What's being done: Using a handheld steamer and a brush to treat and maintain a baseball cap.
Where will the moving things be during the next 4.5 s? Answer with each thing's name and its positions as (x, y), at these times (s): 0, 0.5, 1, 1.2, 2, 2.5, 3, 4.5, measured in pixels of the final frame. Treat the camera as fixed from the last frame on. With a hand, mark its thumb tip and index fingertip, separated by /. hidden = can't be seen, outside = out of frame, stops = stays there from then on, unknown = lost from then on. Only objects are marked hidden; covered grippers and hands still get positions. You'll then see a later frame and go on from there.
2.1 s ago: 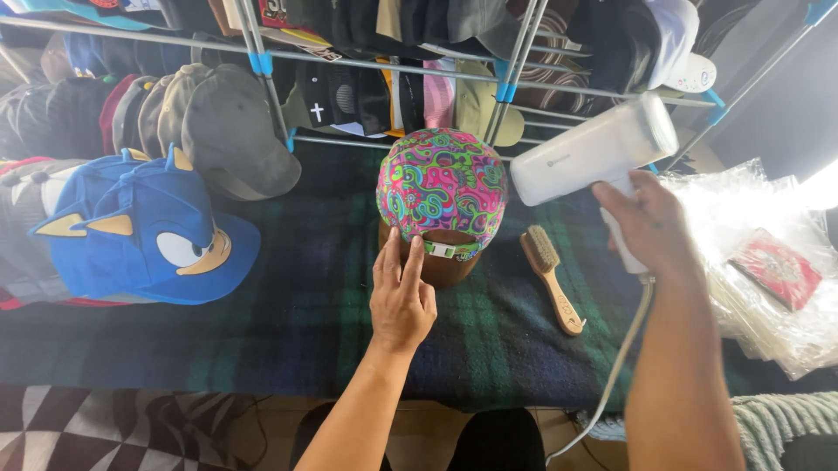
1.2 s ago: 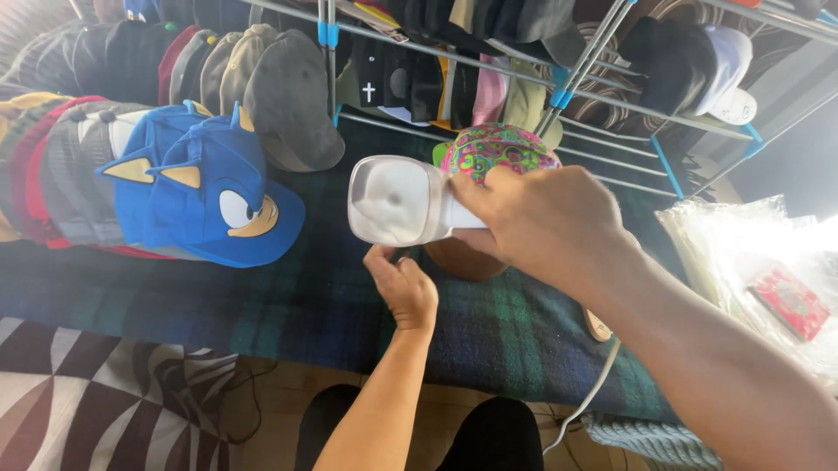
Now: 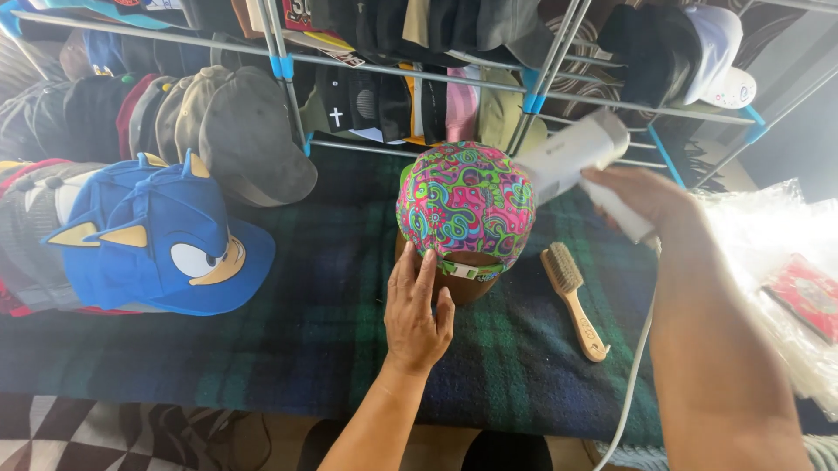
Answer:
white handheld steamer: (579, 160) (570, 213) (318, 128) (387, 90) (373, 91) (318, 210) (325, 289) (641, 273)
left hand: (444, 288)/(430, 255) (525, 349)/(492, 277) (380, 192)/(356, 185) (428, 148)/(391, 131) (377, 122)/(344, 117) (341, 238)/(329, 253) (373, 326)/(368, 344) (419, 297)/(418, 249)
right hand: (583, 171)/(588, 194) (559, 286)/(588, 266) (496, 200)/(520, 164) (492, 208)/(531, 181) (498, 229)/(532, 191) (500, 225)/(538, 189) (522, 252)/(550, 225) (571, 313)/(592, 299)

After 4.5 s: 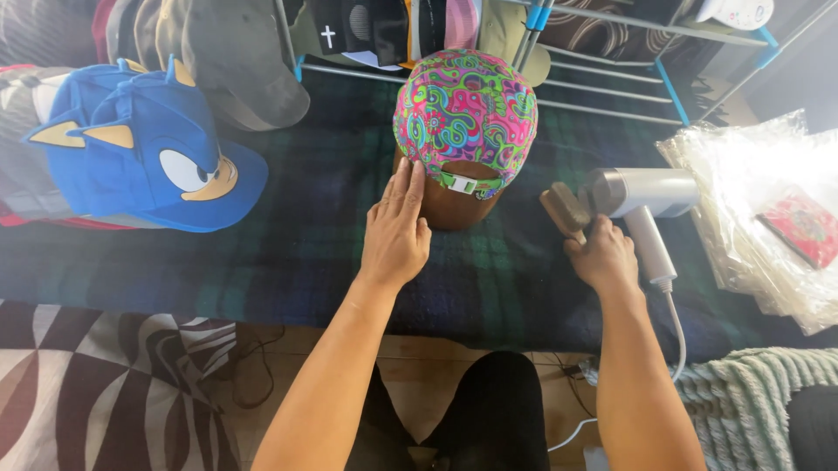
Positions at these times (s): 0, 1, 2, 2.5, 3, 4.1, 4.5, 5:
wooden brush: (571, 222) (563, 202) (546, 153) (562, 148) (541, 171) (368, 200) (605, 204) (588, 210)
left hand: (422, 222)/(422, 168) (415, 222)/(422, 171) (436, 233)/(466, 194) (434, 233)/(466, 195) (435, 235)/(465, 197) (363, 191)/(362, 186) (423, 214)/(410, 193) (436, 232)/(421, 184)
right hand: (572, 247)/(593, 234) (553, 232)/(567, 214) (559, 182)/(565, 163) (557, 183)/(578, 159) (553, 188)/(549, 188) (491, 222)/(501, 196) (588, 249)/(598, 206) (541, 86)/(533, 96)

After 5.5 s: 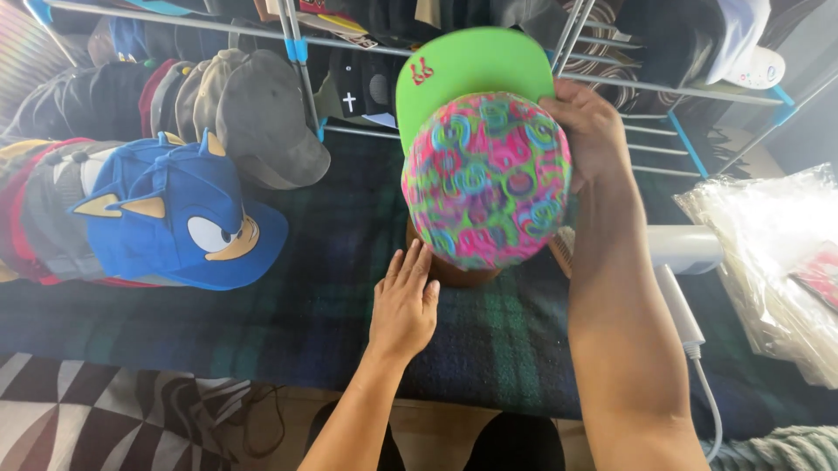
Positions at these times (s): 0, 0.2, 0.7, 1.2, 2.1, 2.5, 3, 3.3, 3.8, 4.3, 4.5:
wooden brush: (560, 251) (560, 251) (560, 251) (560, 251) (560, 251) (577, 272) (557, 292) (440, 300) (432, 291) (427, 307) (450, 309)
multicolored cap with green brim: (483, 157) (476, 204) (523, 389) (544, 301) (476, 206) (475, 207) (472, 209) (474, 205) stops
left hand: (435, 282)/(428, 242) (386, 259)/(375, 232) (403, 317)/(426, 305) (485, 385)/(485, 398) (441, 274)/(452, 265) (415, 309)/(385, 261) (432, 298)/(425, 274) (431, 299)/(427, 271) (426, 309)/(418, 269) (443, 319)/(411, 255) (437, 310)/(411, 258)
right hand: (537, 102)/(532, 77) (532, 120)/(534, 88) (496, 253)/(463, 223) (587, 410)/(596, 352) (535, 265)/(537, 253) (580, 299)/(599, 282) (573, 338)/(583, 301) (470, 322)/(458, 297) (464, 316)/(453, 286) (472, 324)/(451, 303) (491, 332)/(471, 309)

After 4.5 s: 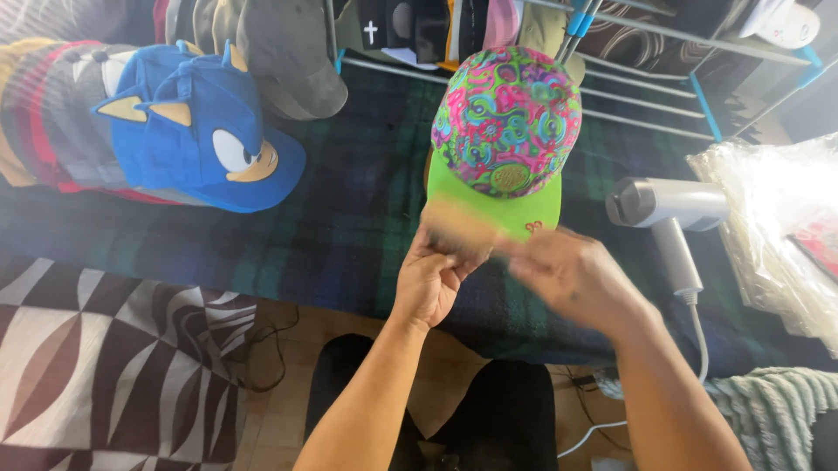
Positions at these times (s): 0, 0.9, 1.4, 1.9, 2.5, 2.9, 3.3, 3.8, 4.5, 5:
wooden brush: (479, 235) (595, 233) (557, 197) (660, 170) (661, 101) (682, 190) (653, 126) outside (661, 124) (672, 156)
multicolored cap with green brim: (503, 141) (500, 149) (499, 150) (496, 157) (502, 156) (500, 156) (499, 150) (499, 159) (500, 154) (491, 154)
left hand: (455, 248)/(432, 197) (446, 235)/(444, 212) (447, 236)/(445, 214) (446, 235)/(445, 214) (448, 236)/(447, 214) (446, 237)/(445, 218) (446, 236)/(446, 219) (449, 236)/(450, 218) (445, 236)/(444, 220) (415, 154)/(408, 146)
right hand: (513, 264)/(495, 242) (597, 267)/(597, 249) (557, 219)/(559, 213) (594, 214)/(609, 182) (600, 147)/(601, 120) (577, 222)/(594, 196) (611, 146)/(608, 118) (524, 68)/(530, 70) (612, 172)/(612, 149) (577, 167)/(579, 158)

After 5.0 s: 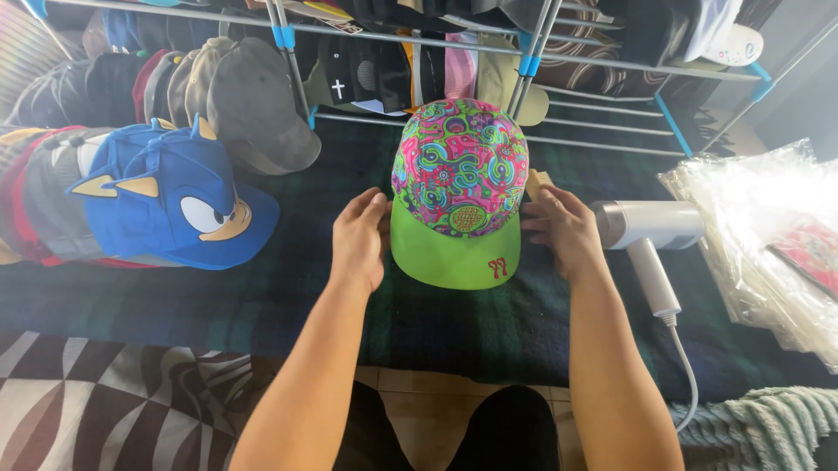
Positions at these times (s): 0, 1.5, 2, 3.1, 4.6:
multicolored cap with green brim: (458, 190) (486, 275) (483, 316) (495, 422) (438, 327)
left hand: (381, 198)/(377, 190) (405, 317)/(413, 241) (403, 325)/(406, 299) (421, 444)/(447, 434) (364, 305)/(406, 277)
right hand: (543, 195)/(547, 185) (544, 311)/(569, 246) (562, 324)/(565, 316) (567, 438)/(514, 414) (459, 328)/(426, 322)

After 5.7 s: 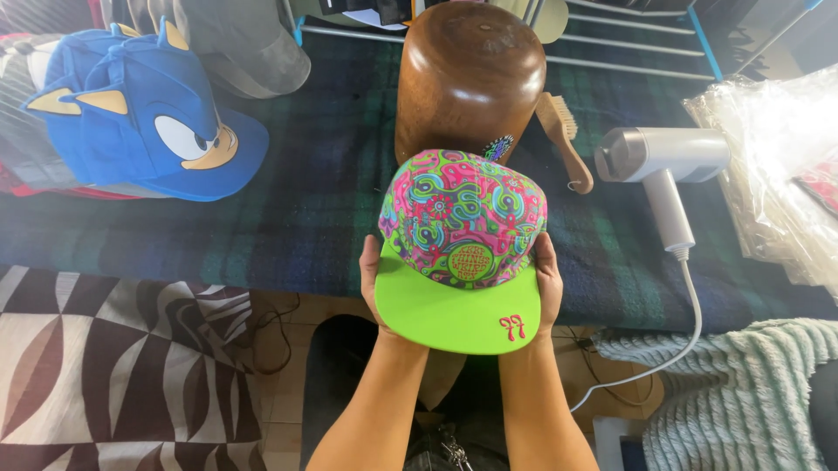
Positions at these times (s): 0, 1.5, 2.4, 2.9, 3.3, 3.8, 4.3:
multicolored cap with green brim: (460, 246) (466, 259) (227, 118) (198, 121) (184, 119) (179, 124) (187, 127)
left hand: (365, 240)/(408, 207) (369, 248)/(400, 223) (119, 119)/(118, 109) (118, 123)/(117, 128) (112, 126)/(92, 121) (66, 144)/(24, 137) outside
right hand: (528, 232)/(504, 209) (502, 213)/(475, 198) (245, 47)/(238, 29) (249, 113)/(252, 85) (210, 143)/(228, 76) (203, 164)/(221, 87) (186, 194)/(233, 94)

